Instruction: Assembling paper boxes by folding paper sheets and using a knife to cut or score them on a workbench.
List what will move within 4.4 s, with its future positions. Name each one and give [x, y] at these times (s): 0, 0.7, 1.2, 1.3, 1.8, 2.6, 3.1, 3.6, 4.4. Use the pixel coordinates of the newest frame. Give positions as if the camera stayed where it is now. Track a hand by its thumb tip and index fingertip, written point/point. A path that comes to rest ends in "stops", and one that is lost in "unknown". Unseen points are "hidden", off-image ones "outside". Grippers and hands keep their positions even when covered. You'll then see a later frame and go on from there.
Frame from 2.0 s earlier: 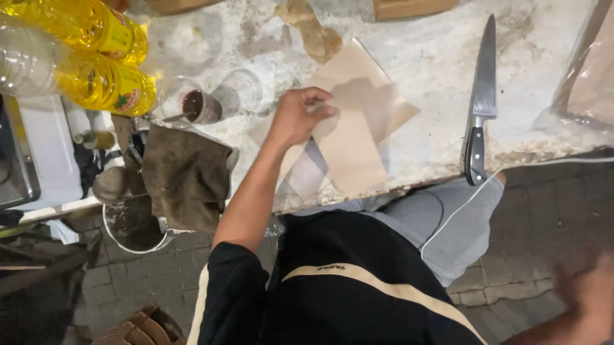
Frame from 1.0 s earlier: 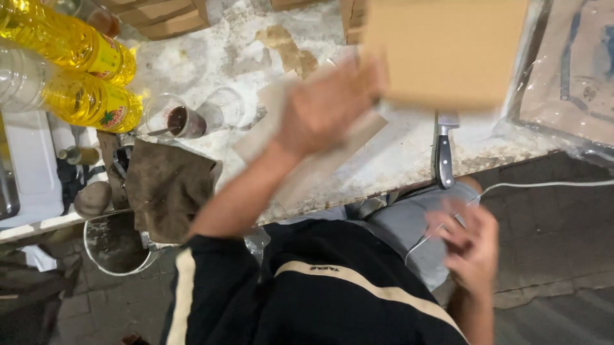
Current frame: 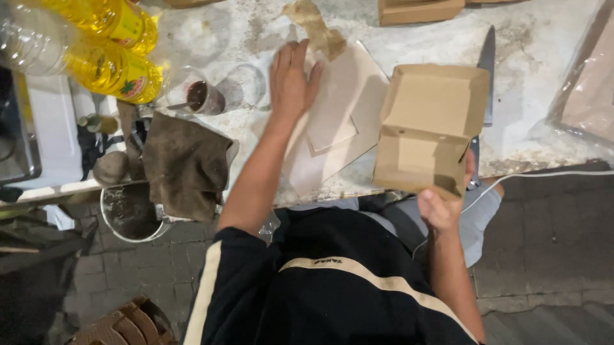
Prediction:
brown cardboard clamshell box: [429, 129] [429, 113] [435, 108] [435, 108] [435, 108] [430, 109] [433, 105] [432, 112] [416, 138]
small brown paper liner: [328, 113] [329, 89] [427, 136] [428, 137] [430, 138] [416, 137] [417, 137] [417, 138] hidden
left hand: [318, 63]/[306, 40] [304, 69]/[296, 66] [383, 129]/[369, 125] [383, 131]/[375, 118] [390, 166]/[373, 145] [377, 169]/[370, 143] [403, 88]/[394, 78] [393, 100]/[401, 58] [392, 163]/[393, 140]
right hand: [426, 189]/[470, 152] [432, 182]/[465, 154] [463, 165]/[483, 159] [466, 165]/[481, 161] [453, 154]/[456, 154] [442, 160]/[448, 145] [447, 153]/[464, 127] [427, 170]/[485, 151] [426, 179]/[441, 161]

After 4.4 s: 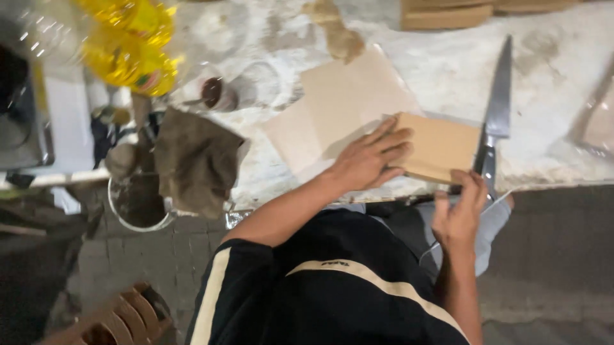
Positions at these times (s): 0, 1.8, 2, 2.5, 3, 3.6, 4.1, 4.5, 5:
brown cardboard clamshell box: hidden outside outside outside [434, 166] [433, 120] stops
small brown paper liner: [331, 103] [331, 103] [331, 103] [331, 103] [331, 103] [331, 103] [331, 103] [344, 118] [316, 120]
left hand: [407, 173]/[410, 149] outside outside [411, 40]/[431, 20] [409, 175]/[411, 148] [386, 43]/[382, 29] [338, 92]/[322, 51] [331, 92]/[325, 77] [347, 92]/[340, 71]
right hand: [440, 191]/[458, 174] [405, 190]/[425, 164] [406, 191]/[423, 166] [417, 190]/[442, 158] [445, 193]/[491, 159] [433, 182]/[463, 161] [433, 182]/[462, 160] [438, 191]/[462, 169] [435, 150]/[444, 146]

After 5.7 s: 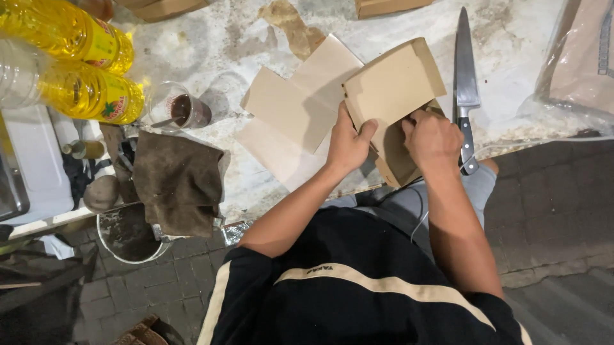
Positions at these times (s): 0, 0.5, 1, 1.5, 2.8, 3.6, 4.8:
brown cardboard clamshell box: [398, 110] [394, 112] [389, 100] stops
small brown paper liner: [286, 108] [286, 108] [286, 108] [282, 114] [395, 126] [391, 128] [381, 130]
left hand: [373, 119]/[355, 98] [367, 124]/[351, 102] [344, 64]/[333, 49] [293, 109]/[254, 74] [353, 127]/[346, 129] [365, 156]/[346, 144] [362, 168]/[342, 143]
right hand: [408, 125]/[412, 121] [412, 125]/[410, 120] [579, 254]/[575, 265] [482, 247]/[477, 250] [429, 155]/[449, 142] [410, 149]/[419, 131] [405, 150]/[414, 125]

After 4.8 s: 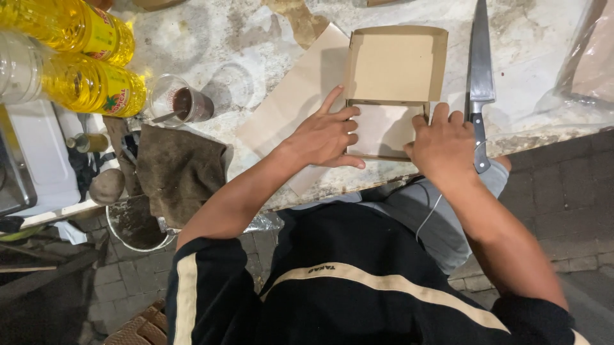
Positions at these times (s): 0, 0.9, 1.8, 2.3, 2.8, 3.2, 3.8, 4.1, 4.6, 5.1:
brown cardboard clamshell box: [393, 94] [391, 128] [383, 132] [375, 137] [250, 68] [183, 25] [167, 29] [176, 28] [169, 35] [169, 35]
large brown paper sheet: [307, 105] [307, 105] [307, 105] [307, 105] [307, 105] [307, 105] [307, 105] [307, 105] [307, 105] [321, 111]
left hand: [365, 168]/[346, 141] [341, 116]/[366, 112] [356, 154]/[361, 128] [371, 177]/[352, 125] [267, 85]/[251, 58] [178, 24]/[181, 23] [184, 69]/[164, 35] [164, 25]/[162, 4] outside [332, 97]/[319, 55]
right hand: [411, 148]/[421, 123] [403, 159]/[463, 131] [401, 174]/[410, 154] [411, 167]/[427, 142] [340, 190]/[337, 161] [353, 190]/[348, 176] [357, 183]/[353, 170] [362, 182]/[357, 170] [365, 175]/[362, 168] [380, 170]/[381, 158]

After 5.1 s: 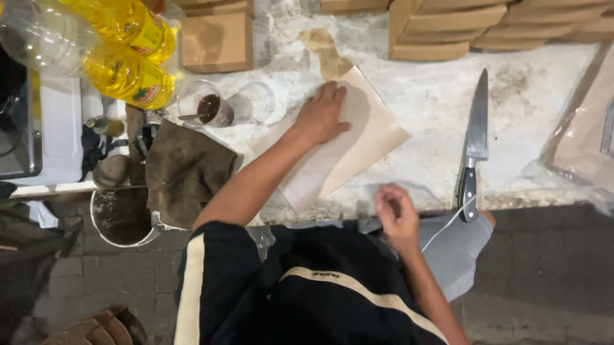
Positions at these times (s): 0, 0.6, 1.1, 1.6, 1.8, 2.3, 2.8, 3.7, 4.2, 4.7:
large brown paper sheet: [336, 137] [339, 143] [397, 112] [378, 163] [373, 164] [382, 152] stops
left hand: [347, 127]/[343, 89] [334, 127]/[319, 94] [369, 105]/[374, 68] [338, 199]/[340, 192] [329, 201]/[337, 196] [337, 171]/[336, 153] [338, 169]/[339, 140] [346, 176]/[353, 160] [344, 168]/[352, 152] [346, 168]/[351, 150]
right hand: [380, 201]/[383, 190] [397, 134]/[426, 120] [465, 141]/[469, 139] [402, 218]/[397, 216] [396, 228]/[391, 222] [408, 196]/[427, 180] [407, 199]/[424, 181] [350, 184]/[365, 160] stops

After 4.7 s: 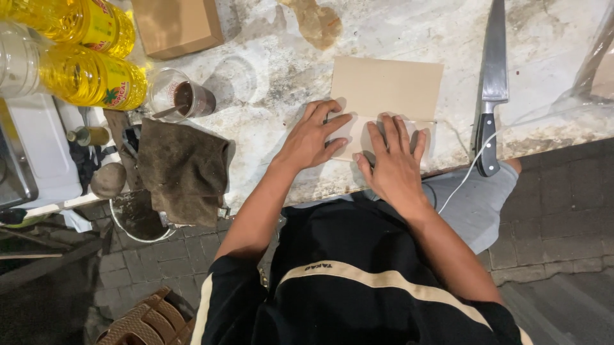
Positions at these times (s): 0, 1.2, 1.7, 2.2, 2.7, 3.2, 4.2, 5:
large brown paper sheet: [384, 112] [385, 113] [385, 113] [361, 112] [338, 104] [335, 95] [337, 100] [342, 100]
black-handled chef's knife: [493, 90] [493, 90] [493, 90] [493, 90] [493, 91] [438, 185] [439, 210] [412, 174]
left hand: [347, 139]/[350, 118] [353, 164]/[356, 116] [349, 164]/[352, 114] [378, 171]/[343, 139] [352, 143]/[338, 115] [356, 147]/[353, 118] [366, 149]/[359, 128] [370, 115]/[363, 86]
right hand: [356, 154]/[370, 125] [357, 157]/[372, 126] [417, 164]/[447, 133] [443, 166]/[491, 141] [492, 141]/[510, 121] [443, 230]/[457, 212] [449, 252]/[455, 232] [415, 212]/[417, 195]

